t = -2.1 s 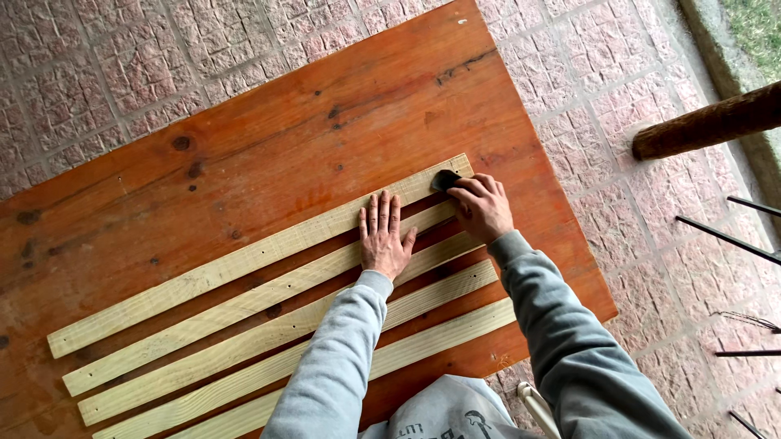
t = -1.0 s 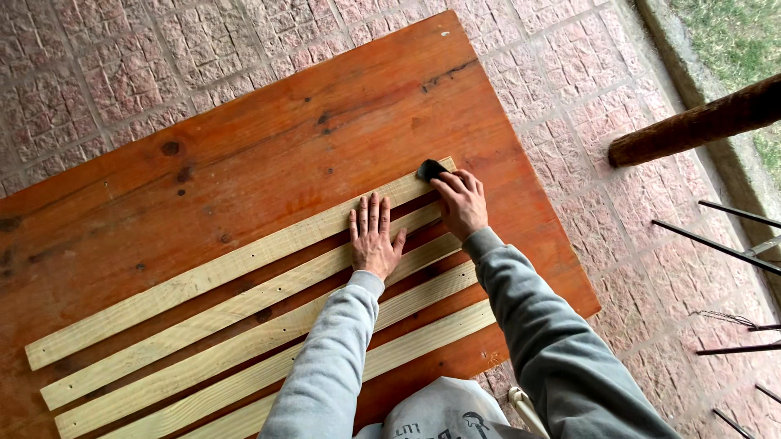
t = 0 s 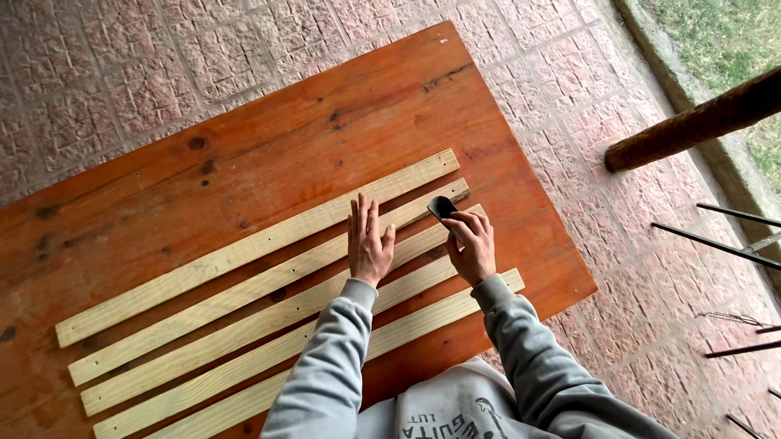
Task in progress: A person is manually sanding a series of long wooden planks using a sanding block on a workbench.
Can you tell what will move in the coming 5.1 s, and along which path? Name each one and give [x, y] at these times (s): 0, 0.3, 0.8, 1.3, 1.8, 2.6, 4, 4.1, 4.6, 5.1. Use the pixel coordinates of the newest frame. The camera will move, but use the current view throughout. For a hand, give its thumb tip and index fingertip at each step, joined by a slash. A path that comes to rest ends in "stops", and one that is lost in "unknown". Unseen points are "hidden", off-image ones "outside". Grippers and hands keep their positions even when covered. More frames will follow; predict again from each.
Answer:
dark sanding block: [443, 210] [426, 222] [381, 250] [301, 316] [217, 361] [170, 344] [60, 385] [72, 371] [64, 381] [55, 390]
left hand: [392, 226]/[375, 200] [365, 253]/[351, 231] [301, 300]/[283, 281] [194, 382]/[177, 363] outside/[69, 426] [82, 419]/[66, 406] [78, 390]/[56, 369] stops
right hand: [453, 235]/[443, 222] [435, 245]/[425, 234] [401, 272]/[384, 263] [321, 336]/[301, 330] [241, 379]/[220, 375] [190, 360]/[171, 345] [75, 396]/[63, 394] [88, 381]/[73, 379] [82, 392]/[67, 388] [74, 397]/[56, 396]

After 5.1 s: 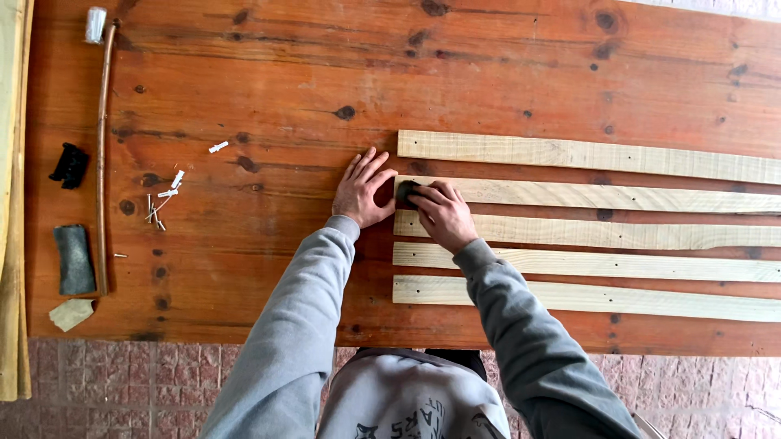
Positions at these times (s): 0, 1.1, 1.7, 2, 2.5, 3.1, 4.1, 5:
dark sanding block: [409, 194] [404, 184] [406, 183] [434, 183] [414, 187] [408, 183] [420, 179] [416, 188]
right hand: [421, 209]/[409, 200] [416, 203]/[405, 193] [418, 201]/[407, 191] [444, 204]/[433, 189] [427, 208]/[414, 193] [418, 206]/[406, 186] [426, 202]/[418, 180] [425, 209]/[415, 191]

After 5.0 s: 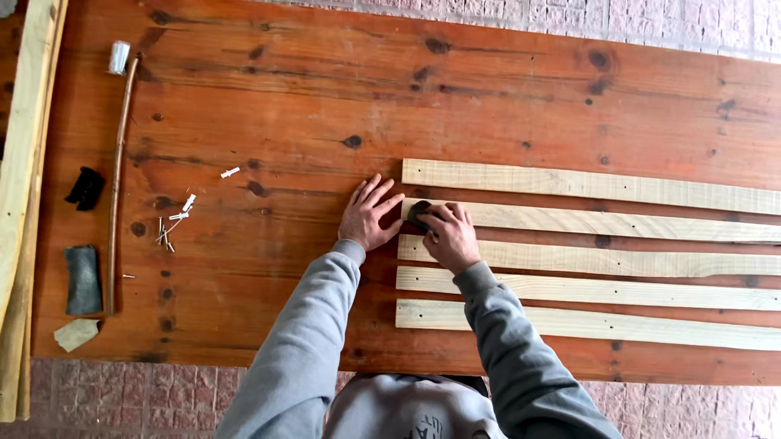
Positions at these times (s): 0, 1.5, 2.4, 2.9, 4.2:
dark sanding block: [420, 215] [426, 204] [442, 218] [471, 212] [465, 207]
left hand: [401, 221]/[404, 194] [401, 221]/[404, 195] [403, 220]/[406, 195] [427, 243]/[417, 212] [432, 244]/[424, 211]
right hand: [428, 235]/[419, 218] [433, 224]/[424, 209] [450, 239]/[441, 224] [477, 235]/[470, 218] [473, 228]/[465, 213]

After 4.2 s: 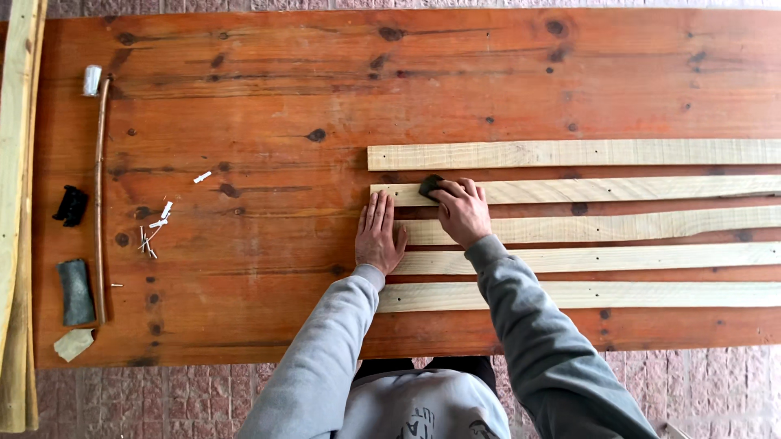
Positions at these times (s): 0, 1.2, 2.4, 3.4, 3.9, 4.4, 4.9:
dark sanding block: [432, 188] [430, 197] [410, 196] [438, 196] [414, 202] [414, 190] [438, 190]
right hand: [442, 208]/[432, 194] [440, 216]/[430, 205] [413, 218]/[410, 203] [440, 214]/[436, 203] [420, 221]/[415, 212] [420, 205]/[415, 197] [441, 207]/[436, 195]

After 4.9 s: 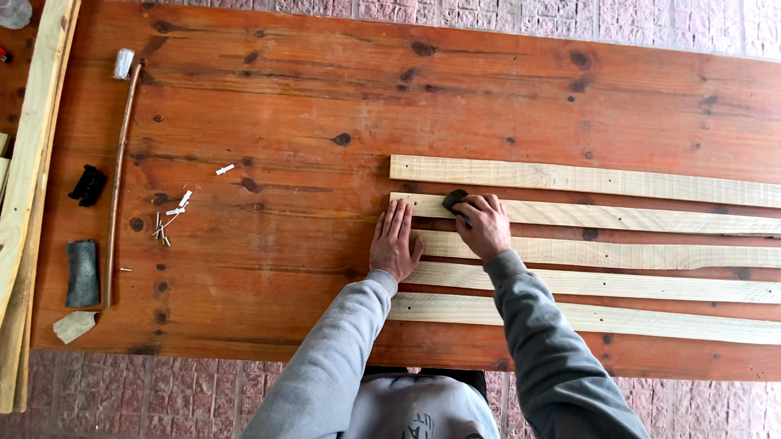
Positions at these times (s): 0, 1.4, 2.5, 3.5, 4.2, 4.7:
dark sanding block: [456, 202] [502, 209] [480, 207] [484, 203] [463, 207] [492, 213]
left hand: [419, 239]/[411, 205] [426, 237]/[423, 211] [461, 241]/[454, 210] stops
right hand: [458, 219]/[454, 208] [502, 225]/[498, 214] [485, 222]/[480, 213] [488, 220]/[483, 208] [469, 224]/[463, 213] [498, 233]/[491, 221]

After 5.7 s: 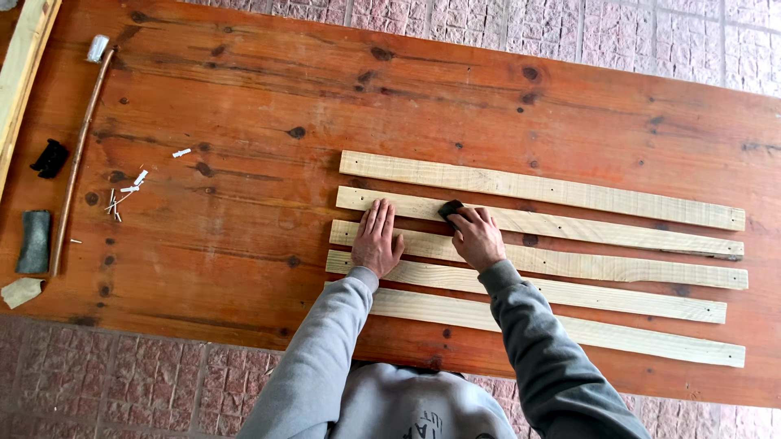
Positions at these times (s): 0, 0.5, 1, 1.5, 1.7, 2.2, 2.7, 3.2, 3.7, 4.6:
dark sanding block: [451, 212] [423, 210] [450, 204] [436, 210] [437, 200] [429, 215] [472, 223] [494, 221] [476, 218] [457, 215]
left hand: [401, 238]/[393, 206] [401, 237]/[398, 207] [399, 235]/[404, 210] [398, 235]/[403, 208] [399, 236]/[402, 209] [398, 236]/[394, 205] [401, 238]/[397, 208] [432, 239]/[427, 212] [447, 244]/[441, 213] [443, 243]/[439, 212]
right hand: [458, 234]/[449, 218] [426, 229]/[421, 219] [450, 222]/[447, 209] [437, 227]/[432, 215] [438, 217]/[434, 205] [431, 232]/[426, 222] [473, 240]/[470, 230] [494, 239]/[490, 227] [478, 239]/[473, 223] [460, 236]/[454, 222]

